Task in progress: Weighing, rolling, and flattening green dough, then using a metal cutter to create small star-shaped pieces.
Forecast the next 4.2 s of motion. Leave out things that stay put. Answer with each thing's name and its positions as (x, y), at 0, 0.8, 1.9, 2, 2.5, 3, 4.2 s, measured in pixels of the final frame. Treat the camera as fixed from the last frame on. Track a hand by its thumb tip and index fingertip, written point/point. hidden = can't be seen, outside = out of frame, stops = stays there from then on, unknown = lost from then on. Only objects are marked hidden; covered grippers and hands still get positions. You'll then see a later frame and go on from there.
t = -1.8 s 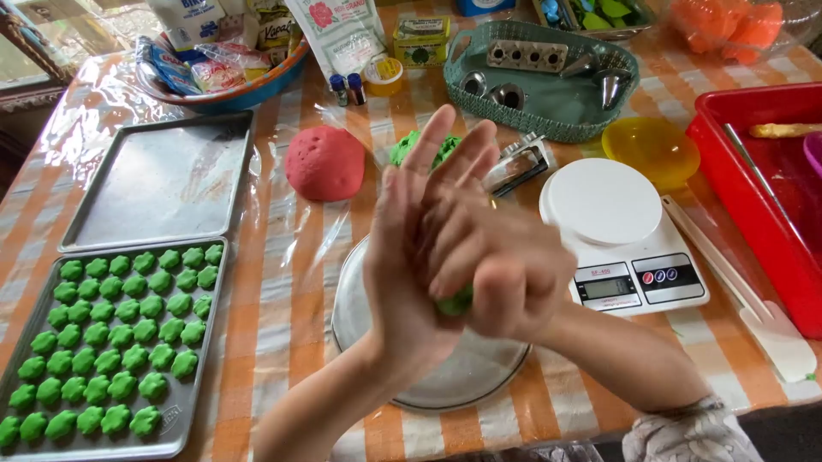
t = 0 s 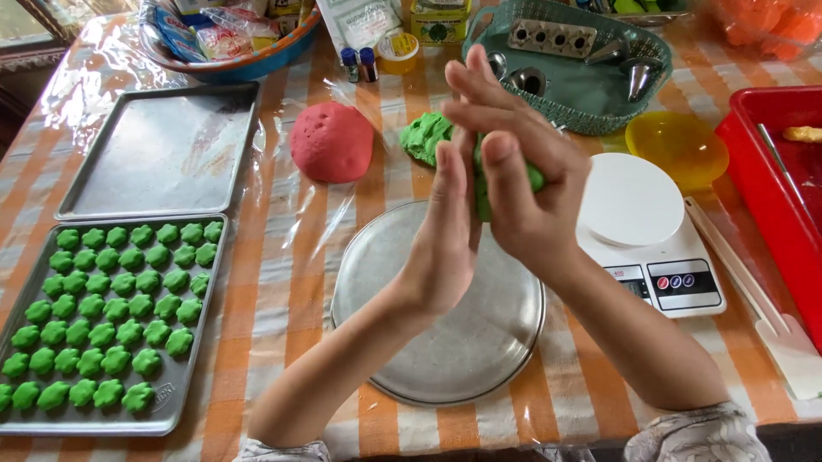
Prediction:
smooth green dough portion: (495, 186) hidden hidden (464, 290) hidden hidden hidden
left hand: (446, 150)/(473, 66) (402, 236)/(408, 206) (399, 238)/(408, 206) (404, 234)/(407, 205) (404, 237)/(409, 205) (400, 245)/(406, 209) (399, 242)/(405, 220)
right hand: (472, 169)/(431, 137) (396, 307)/(403, 237) (407, 330)/(391, 269) (439, 356)/(421, 301) (412, 327)/(390, 276) (379, 292)/(387, 212) (368, 311)/(364, 232)

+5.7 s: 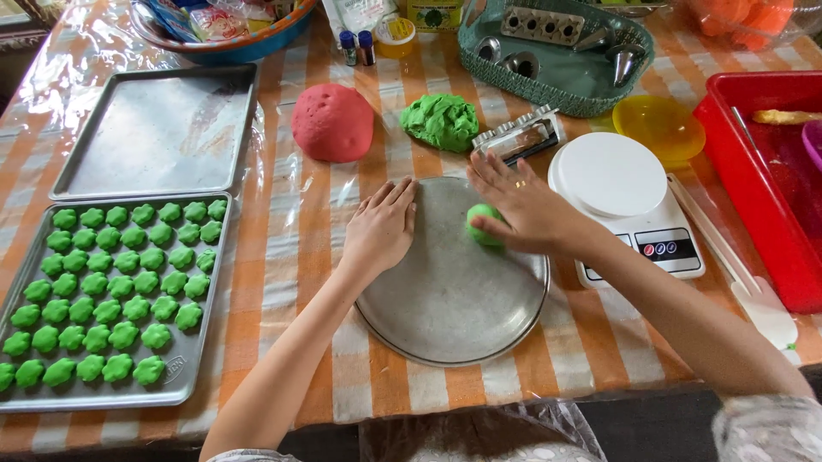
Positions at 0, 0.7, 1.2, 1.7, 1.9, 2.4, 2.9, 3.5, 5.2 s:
smooth green dough portion: (484, 225) (438, 224) (460, 226) (448, 257) (447, 260) (447, 266) (441, 257) (442, 255) (458, 233)
left hand: (408, 210)/(415, 184) (410, 213)/(413, 188) (409, 209)/(415, 183) (410, 227)/(412, 187) (406, 231)/(408, 198) (407, 231)/(403, 207) (407, 221)/(405, 212) (389, 206)/(403, 183) (367, 227)/(392, 181)
right hand: (463, 231)/(457, 179) (414, 232)/(412, 194) (431, 220)/(435, 185) (407, 233)/(395, 194) (374, 239)/(370, 182) (374, 236)/(363, 185) (358, 216)/(357, 169) (407, 245)/(392, 198) unknown

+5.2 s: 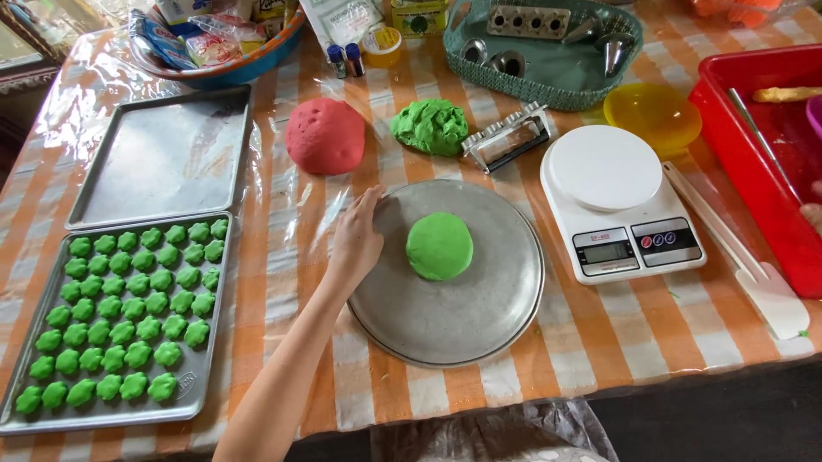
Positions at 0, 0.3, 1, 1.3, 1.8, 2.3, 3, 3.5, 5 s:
steel rolling pin: (768, 151) (768, 151) (690, 137) (445, 265) (435, 251) (426, 209) (439, 235) (433, 219) (430, 196)
left hand: (362, 235)/(384, 189) (359, 232)/(385, 188) (375, 204)/(380, 168) (423, 281)/(411, 248) (401, 271)/(381, 261) (375, 194)/(375, 168) (402, 273)/(379, 231) (403, 216)/(376, 191) (394, 176)/(376, 156)

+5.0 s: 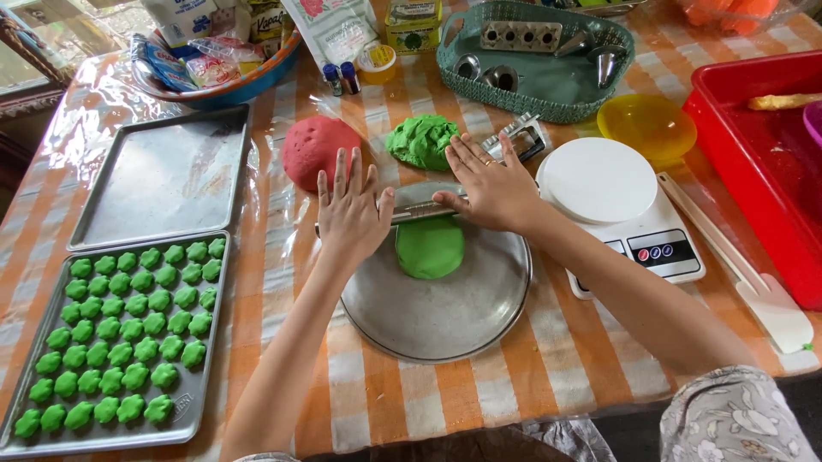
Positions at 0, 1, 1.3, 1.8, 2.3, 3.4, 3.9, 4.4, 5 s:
steel rolling pin: (426, 210) (428, 220) (429, 225) (448, 268) (446, 272) (428, 222) (427, 225) (438, 243) (428, 212)
left hand: (391, 191)/(373, 171) (401, 211)/(377, 186) (403, 228)/(383, 200) (422, 323)/(395, 272) (444, 320)/(402, 256) (399, 195)/(385, 182) (404, 218)/(388, 215) (428, 283)/(390, 234) (403, 193)/(387, 176)
right hand: (434, 196)/(447, 152) (442, 201)/(451, 157) (449, 216)/(454, 187) (487, 309)/(479, 251) (461, 280)/(469, 233) (427, 194)/(439, 151) (438, 215)/(446, 184) (452, 272)/(458, 207) (428, 195)/(436, 151)

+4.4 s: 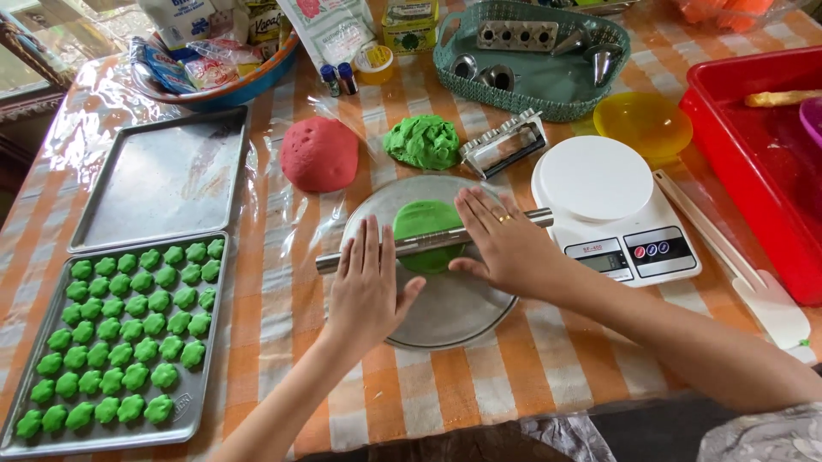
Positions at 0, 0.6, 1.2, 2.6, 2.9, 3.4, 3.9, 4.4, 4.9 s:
steel rolling pin: (435, 240) (426, 209) (436, 237) (446, 268) (447, 277) (427, 218) (426, 214) (437, 250) (424, 207)
left hand: (426, 279)/(388, 231) (400, 191)/(384, 174) (417, 273)/(387, 229) (443, 327)/(400, 268) (452, 328)/(399, 278) (414, 200)/(386, 172) (399, 199)/(382, 181) (419, 316)/(391, 264) (400, 184)/(381, 157)
right hand: (450, 268)/(455, 204) (425, 192)/(434, 149) (450, 268)/(456, 207) (470, 299)/(487, 238) (460, 290)/(493, 261) (420, 192)/(433, 148) (427, 191)/(437, 169) (472, 302)/(471, 242) (424, 196)/(436, 146)

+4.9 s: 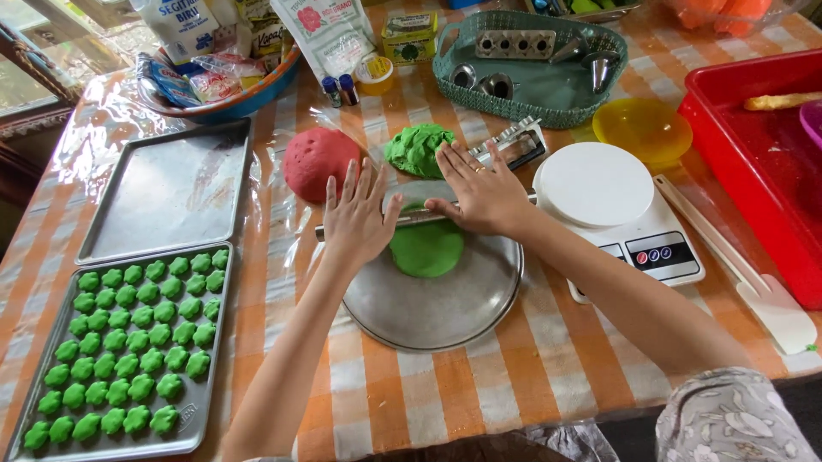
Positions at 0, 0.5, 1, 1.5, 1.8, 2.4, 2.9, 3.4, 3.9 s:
steel rolling pin: (426, 216) (426, 207) (436, 248) (424, 208) (426, 221) (429, 223) (430, 230) (429, 239) (437, 260)
left hand: (402, 194)/(384, 168) (395, 180)/(382, 164) (425, 310)/(394, 257) (400, 191)/(376, 164) (404, 224)/(377, 194) (413, 238)/(379, 204) (415, 263)/(384, 221) (424, 264)/(384, 212) (434, 326)/(395, 263)
right hand: (426, 205)/(437, 155) (419, 184)/(434, 148) (460, 305)/(459, 240) (420, 188)/(436, 147) (435, 231)/(440, 180) (444, 233)/(450, 183) (453, 257)/(459, 207) (445, 257)/(448, 195) (472, 313)/(468, 242)

